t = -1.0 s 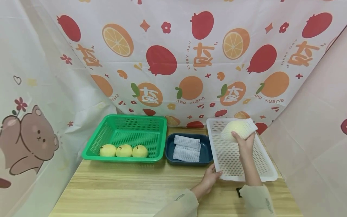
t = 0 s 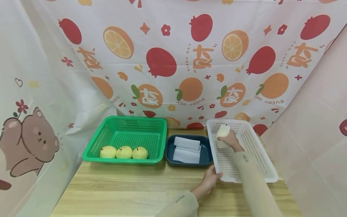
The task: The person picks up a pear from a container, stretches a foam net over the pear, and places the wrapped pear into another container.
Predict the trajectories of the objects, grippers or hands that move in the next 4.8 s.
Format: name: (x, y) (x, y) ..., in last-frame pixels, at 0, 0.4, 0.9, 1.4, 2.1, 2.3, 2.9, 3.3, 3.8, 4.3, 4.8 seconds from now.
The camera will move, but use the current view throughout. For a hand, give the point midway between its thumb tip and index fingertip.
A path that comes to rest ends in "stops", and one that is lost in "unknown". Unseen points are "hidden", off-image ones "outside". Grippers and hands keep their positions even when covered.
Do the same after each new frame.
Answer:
yellow pear wrapped in white foam net: (223, 135) (221, 136) (219, 139) (220, 142) stops
left hand: (212, 170) (212, 171) (213, 171) (212, 171) (212, 171) (212, 171) (210, 171) (188, 166) (146, 153) (130, 155) (131, 157)
right hand: (215, 135) (212, 137) (210, 139) (211, 140) (214, 134) (217, 127) (206, 129) (190, 139) (163, 155) (152, 158) (151, 156)

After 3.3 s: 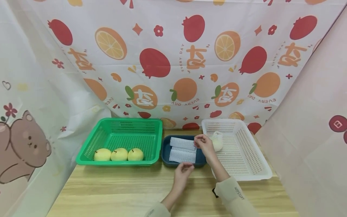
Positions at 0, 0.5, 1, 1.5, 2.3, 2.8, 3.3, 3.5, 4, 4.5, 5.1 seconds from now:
yellow pear: (136, 155) (136, 155) (136, 155) (136, 155) (138, 154) (140, 153) (143, 152) (143, 151) (145, 145) (155, 144) (172, 156)
left hand: (183, 166) (142, 154) (125, 157) (126, 158) (128, 152) (134, 151) (139, 151) (138, 151) (137, 143) (146, 140) (162, 153)
right hand: (186, 139) (159, 156) (148, 159) (147, 157) (147, 157) (147, 157) (147, 157) (147, 157) (147, 157) (151, 148) (162, 155)

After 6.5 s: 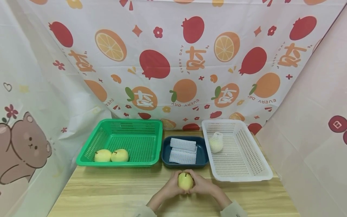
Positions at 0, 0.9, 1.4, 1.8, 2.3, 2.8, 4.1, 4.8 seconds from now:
left hand: (176, 184) (176, 187) (176, 187) (166, 176) (157, 162) stops
right hand: (176, 183) (175, 186) (175, 186) (177, 184) (178, 167) (177, 156) stops

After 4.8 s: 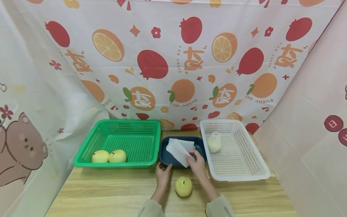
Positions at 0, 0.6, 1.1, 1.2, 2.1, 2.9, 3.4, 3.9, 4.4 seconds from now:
white foam net sleeve: (179, 153) (178, 157) (180, 160) (181, 162) (179, 167) (186, 173) (184, 182) stops
left hand: (156, 163) (162, 166) (169, 165) (169, 165) (166, 159) (172, 167) (168, 175) (168, 177) (166, 178)
right hand: (178, 155) (176, 159) (174, 160) (174, 161) (175, 164) unknown

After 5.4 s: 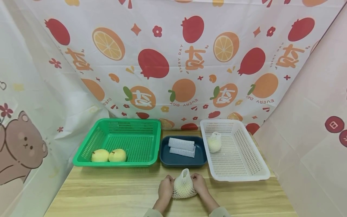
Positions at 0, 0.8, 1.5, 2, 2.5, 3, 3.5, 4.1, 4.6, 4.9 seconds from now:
yellow pear: (184, 187) (184, 186) (185, 187) (184, 186) (181, 175) (176, 160) (177, 159) (183, 157) (181, 156) (179, 156)
white foam net sleeve: (184, 185) (185, 184) (186, 185) (184, 184) (181, 174) (175, 160) (177, 158) (183, 157) (181, 156) (179, 156)
left hand: (165, 182) (175, 178) (177, 186) (175, 186) (171, 175) (164, 159) (167, 160) (167, 155) (168, 154) (166, 152)
right hand: (182, 179) (181, 179) (180, 179) (182, 179) (180, 171) (177, 164) (177, 162) (179, 156) (177, 153) (179, 151)

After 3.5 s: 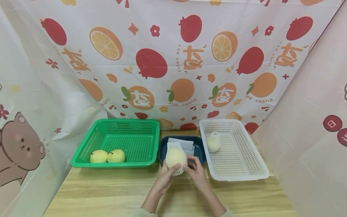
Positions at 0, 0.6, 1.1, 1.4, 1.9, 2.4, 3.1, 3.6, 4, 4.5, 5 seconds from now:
yellow pear: (176, 159) (182, 157) (180, 156) (178, 156) (176, 156) (181, 155) (182, 158) (180, 158) (184, 161) (181, 160) (186, 162)
white foam net sleeve: (176, 159) (182, 157) (180, 156) (178, 156) (176, 155) (181, 153) (182, 157) (180, 157) (184, 159) (181, 159) (187, 161)
left hand: (166, 160) (166, 155) (167, 154) (165, 152) (163, 153) (169, 157) (171, 159) (169, 159) (171, 162) (171, 162) (175, 164)
right hand: (176, 162) (178, 157) (176, 153) (178, 151) (180, 152) (177, 154) (180, 154) (175, 157) (178, 156) stops

